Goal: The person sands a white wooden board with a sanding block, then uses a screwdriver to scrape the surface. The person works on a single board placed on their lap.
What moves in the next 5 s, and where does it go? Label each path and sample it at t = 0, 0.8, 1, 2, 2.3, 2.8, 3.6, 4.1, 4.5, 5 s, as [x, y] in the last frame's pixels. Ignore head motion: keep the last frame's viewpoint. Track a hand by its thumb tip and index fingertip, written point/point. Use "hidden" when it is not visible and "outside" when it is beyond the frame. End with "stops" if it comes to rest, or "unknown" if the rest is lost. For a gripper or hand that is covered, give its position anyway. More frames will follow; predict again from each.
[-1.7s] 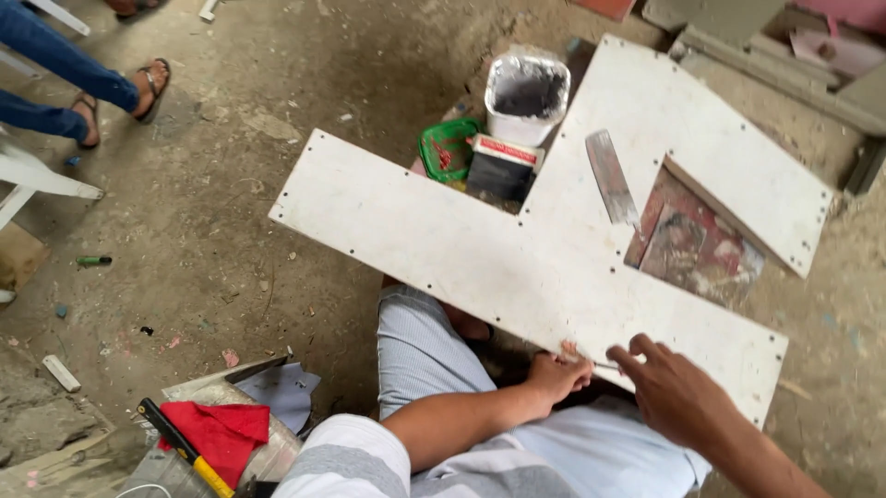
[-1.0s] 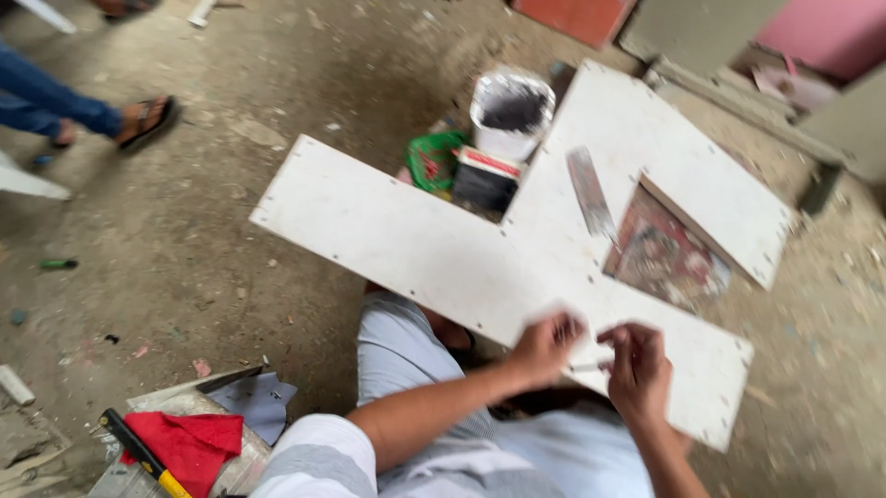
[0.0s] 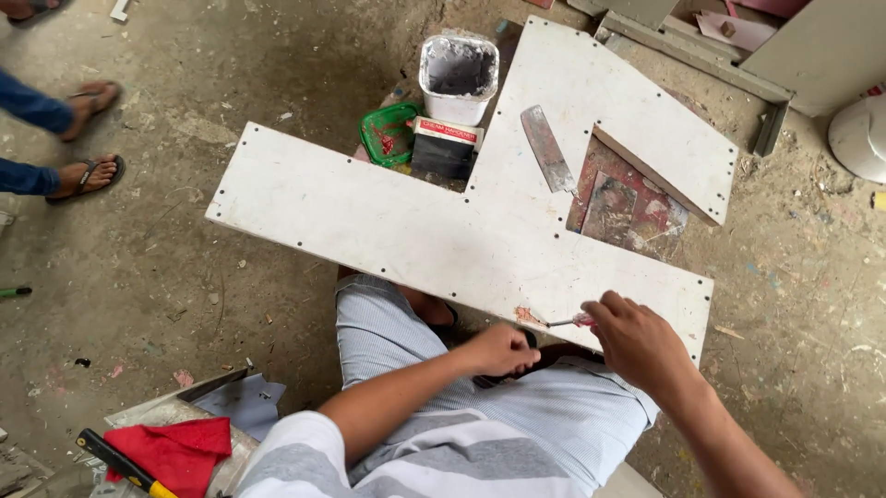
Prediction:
red-handled screwdriver: [580, 320] [576, 337] [568, 330] [573, 337] [557, 341] [565, 337] [604, 329] [599, 332] [592, 331] [580, 326]
left hand: [540, 355]/[532, 363] [552, 338]/[538, 338] [551, 339]/[539, 341] [548, 339]/[536, 344] [549, 344]/[533, 344] [553, 347]/[552, 389] [577, 339]/[578, 333] stops
right hand: [595, 327]/[589, 316] [582, 349]/[574, 327] [579, 333]/[583, 327] [575, 325]/[596, 340] [568, 347]/[557, 340] [549, 324]/[579, 317] [618, 335]/[612, 324] [610, 336]/[616, 335] [594, 343]/[595, 324] [603, 334]/[592, 321]

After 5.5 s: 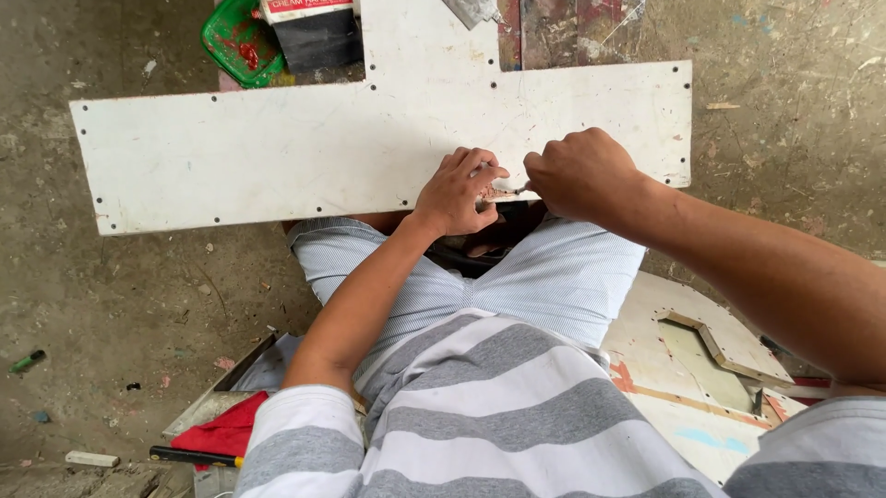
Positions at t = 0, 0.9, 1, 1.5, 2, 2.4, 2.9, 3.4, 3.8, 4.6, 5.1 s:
left hand: [491, 207]/[503, 178] [514, 204]/[508, 200] [521, 197]/[516, 195] [522, 194]/[514, 191] [517, 193]/[511, 189] [511, 193]/[512, 185] [514, 192]/[519, 182] [514, 190]/[517, 179] [517, 191]/[519, 178] [517, 200]/[509, 198] [526, 192]/[518, 188]
right hand: [560, 183]/[557, 178] [541, 202]/[536, 207] [547, 195]/[544, 191] [540, 185]/[537, 173] [548, 189]/[543, 183] [527, 166]/[542, 168] [546, 187]/[525, 172] [525, 185]/[538, 177] [548, 192]/[519, 187] [545, 199]/[541, 201] [546, 192]/[540, 185]

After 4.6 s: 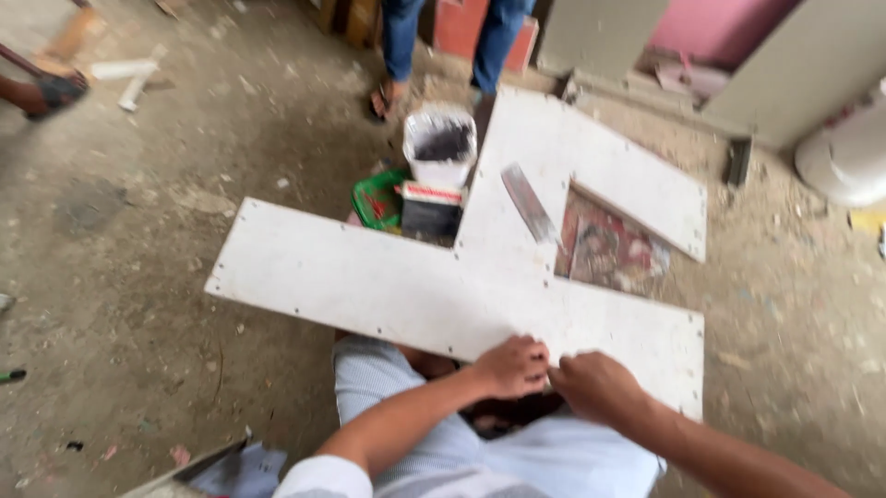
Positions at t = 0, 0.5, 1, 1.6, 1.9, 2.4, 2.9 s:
red-handled screwdriver: [554, 368] hidden hidden [575, 360] stops
left hand: [547, 378]/[540, 374] [557, 374]/[550, 367] [553, 377]/[550, 366] [551, 374]/[556, 360] [556, 373]/[552, 366] [559, 373]/[553, 364] [556, 375]/[562, 363]
right hand: [574, 386]/[571, 386] [579, 380]/[575, 372] [574, 358]/[573, 357] [609, 371]/[586, 356] [589, 380]/[573, 362] [603, 374]/[586, 357] [599, 374]/[595, 359]

